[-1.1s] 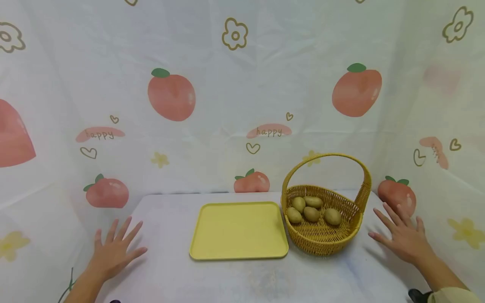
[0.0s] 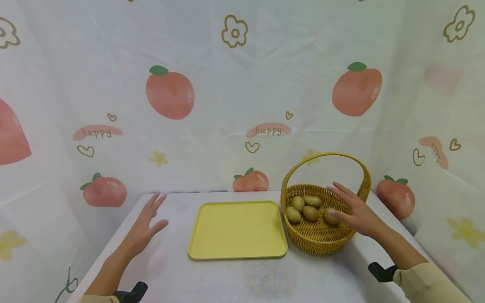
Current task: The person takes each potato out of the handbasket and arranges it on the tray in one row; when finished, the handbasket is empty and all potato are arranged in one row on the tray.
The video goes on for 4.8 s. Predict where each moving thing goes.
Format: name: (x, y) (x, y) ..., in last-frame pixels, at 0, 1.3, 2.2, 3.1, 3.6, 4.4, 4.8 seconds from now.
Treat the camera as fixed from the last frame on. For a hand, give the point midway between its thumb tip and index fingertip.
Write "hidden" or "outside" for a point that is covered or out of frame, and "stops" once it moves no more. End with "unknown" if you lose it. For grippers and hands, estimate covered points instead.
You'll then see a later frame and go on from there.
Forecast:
brown potato: (311, 214) (310, 215) (310, 204) (270, 206) (238, 214) (204, 229) (199, 231)
left hand: (164, 209) (192, 232) (190, 241) stops
right hand: (328, 201) (301, 215) (305, 210) (265, 211) (232, 218) (198, 231) (192, 234)

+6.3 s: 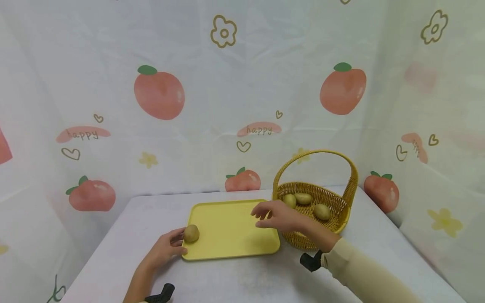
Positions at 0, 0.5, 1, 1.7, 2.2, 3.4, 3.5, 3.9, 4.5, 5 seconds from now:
brown potato: (285, 212) (285, 212) (285, 212) (286, 212) (285, 208) (251, 221) (244, 223) (225, 225) (207, 230) (206, 230)
right hand: (252, 222) (284, 201) (282, 205) (279, 213) (282, 212) (247, 223) (239, 226) (220, 227) (203, 230) (201, 229)

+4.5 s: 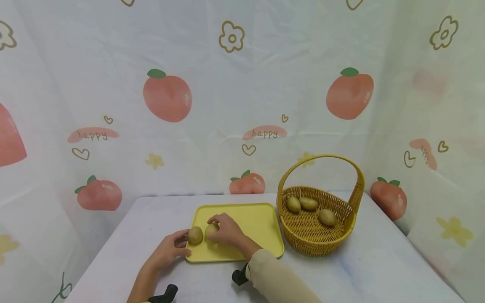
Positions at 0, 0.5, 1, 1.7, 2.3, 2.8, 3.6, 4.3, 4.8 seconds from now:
brown potato: (294, 205) (294, 205) (294, 205) (294, 205) (294, 205) (290, 205) (288, 207) (292, 204) (275, 219)
right hand: (207, 233) (205, 231) (230, 227) (284, 208) (290, 194) (285, 205) (284, 210) (288, 207) (270, 220)

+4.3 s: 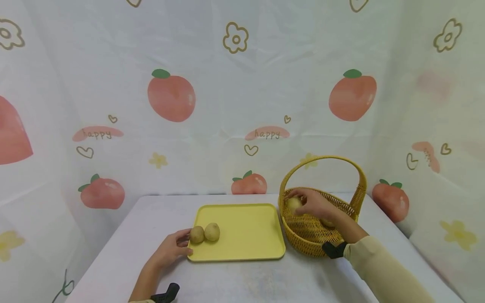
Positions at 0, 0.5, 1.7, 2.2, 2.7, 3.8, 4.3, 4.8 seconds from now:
brown potato: (294, 205) (277, 219) (229, 231) stops
right hand: (289, 208) (272, 221) (222, 232) (225, 229) (245, 224) (297, 197) (301, 204) (301, 210)

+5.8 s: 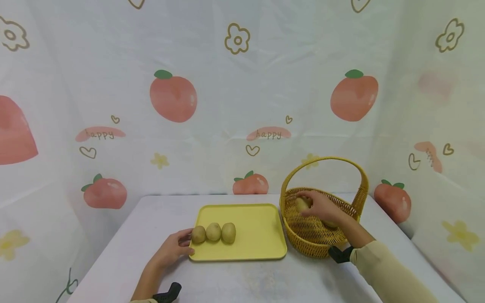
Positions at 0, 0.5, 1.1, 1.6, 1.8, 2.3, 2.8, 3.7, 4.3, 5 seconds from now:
brown potato: (302, 205) (290, 215) (254, 227) (244, 230) stops
right hand: (296, 207) (284, 216) (247, 228) (238, 230) (237, 231) (237, 232) (253, 225) (306, 198) (314, 205) (312, 215)

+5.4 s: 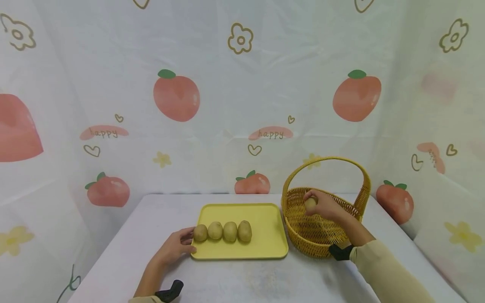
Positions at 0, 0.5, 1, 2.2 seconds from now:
brown potato: (311, 205) (289, 215) (261, 231) (259, 231)
right hand: (303, 208) (281, 216) (254, 232) (261, 239)

